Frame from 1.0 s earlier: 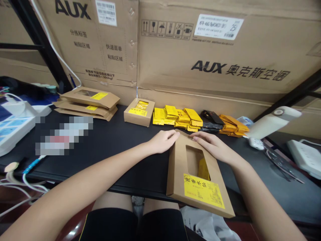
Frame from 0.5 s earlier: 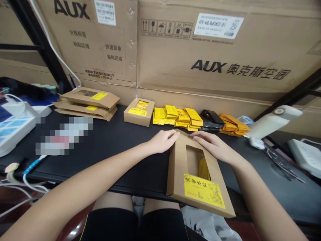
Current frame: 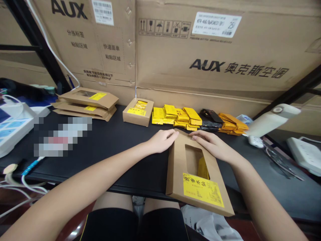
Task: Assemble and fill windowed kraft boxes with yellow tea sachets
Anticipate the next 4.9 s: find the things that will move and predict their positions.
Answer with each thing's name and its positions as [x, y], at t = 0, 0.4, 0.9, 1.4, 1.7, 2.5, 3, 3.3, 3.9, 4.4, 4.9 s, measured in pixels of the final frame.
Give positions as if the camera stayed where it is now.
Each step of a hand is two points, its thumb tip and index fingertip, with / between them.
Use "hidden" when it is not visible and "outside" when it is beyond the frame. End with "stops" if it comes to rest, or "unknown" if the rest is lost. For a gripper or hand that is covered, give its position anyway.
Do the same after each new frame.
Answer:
windowed kraft box with yellow label: [197, 170] [198, 170] [198, 170] [198, 170] [198, 170] [199, 170] [198, 170] [199, 170] [195, 174] [199, 164] [202, 159]
left hand: [179, 132]/[175, 142] [179, 132]/[175, 142] [179, 132]/[175, 142] [179, 132]/[176, 141] [179, 132]/[176, 141] [179, 132]/[176, 141] [179, 132]/[176, 141] [179, 132]/[176, 141] [180, 135]/[176, 141] [176, 131]/[179, 134] [181, 123]/[180, 125]
right hand: [192, 136]/[188, 137] [192, 136]/[188, 137] [192, 137]/[188, 137] [192, 136]/[188, 137] [192, 136]/[188, 137] [191, 136]/[188, 137] [192, 136]/[188, 137] [192, 136]/[188, 137] [191, 136]/[189, 139] [195, 127]/[192, 128] [200, 125]/[198, 124]

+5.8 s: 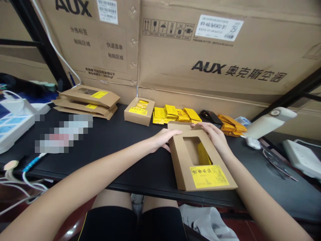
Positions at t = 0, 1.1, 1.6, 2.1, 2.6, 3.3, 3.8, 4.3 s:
windowed kraft box with yellow label: [200, 159] [192, 146] [192, 148] [194, 156] [196, 157] [190, 157] [189, 155] [188, 155]
left hand: [183, 131]/[183, 134] [178, 124]/[176, 127] [178, 124]/[177, 128] [183, 129]/[181, 133] [184, 129]/[183, 132] [181, 128]/[183, 129] [180, 126]/[183, 128] [179, 126]/[180, 129]

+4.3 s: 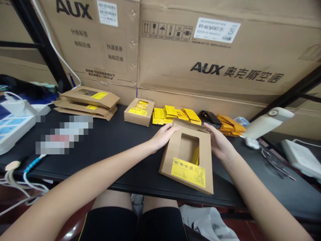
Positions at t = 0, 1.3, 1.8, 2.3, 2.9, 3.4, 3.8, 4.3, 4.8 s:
right hand: [202, 123]/[195, 123] [200, 124]/[190, 126] [195, 128]/[188, 131] [194, 128]/[188, 131] [193, 130]/[187, 133] [194, 132]/[187, 133] stops

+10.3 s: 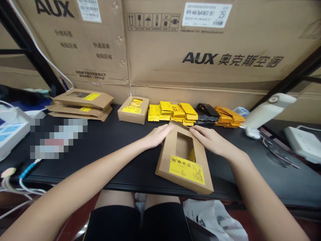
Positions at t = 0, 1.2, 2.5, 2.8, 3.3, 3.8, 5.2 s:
windowed kraft box with yellow label: [184, 156] [184, 158] [181, 151] [181, 150] [181, 151] [193, 162] [191, 158]
left hand: [174, 124]/[176, 128] [174, 125]/[177, 133] [170, 122]/[172, 128] [170, 121]/[172, 127] [170, 122]/[172, 129] [177, 131]/[175, 139] [176, 129]/[175, 132]
right hand: [190, 130]/[186, 132] [191, 131]/[187, 136] [190, 125]/[185, 124] [190, 125]/[185, 122] [189, 128]/[184, 125] [189, 134]/[184, 131] [187, 130]/[183, 130]

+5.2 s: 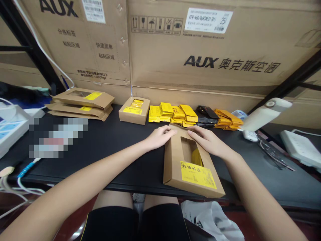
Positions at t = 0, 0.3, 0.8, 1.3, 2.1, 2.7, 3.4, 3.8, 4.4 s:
windowed kraft box with yellow label: [191, 159] [191, 159] [191, 160] [196, 164] [197, 163] stops
left hand: [177, 130]/[176, 133] [176, 130]/[175, 134] [177, 131]/[175, 136] [178, 134]/[174, 141] [178, 134]/[174, 141] [178, 134]/[174, 141] [179, 135]/[177, 141] stops

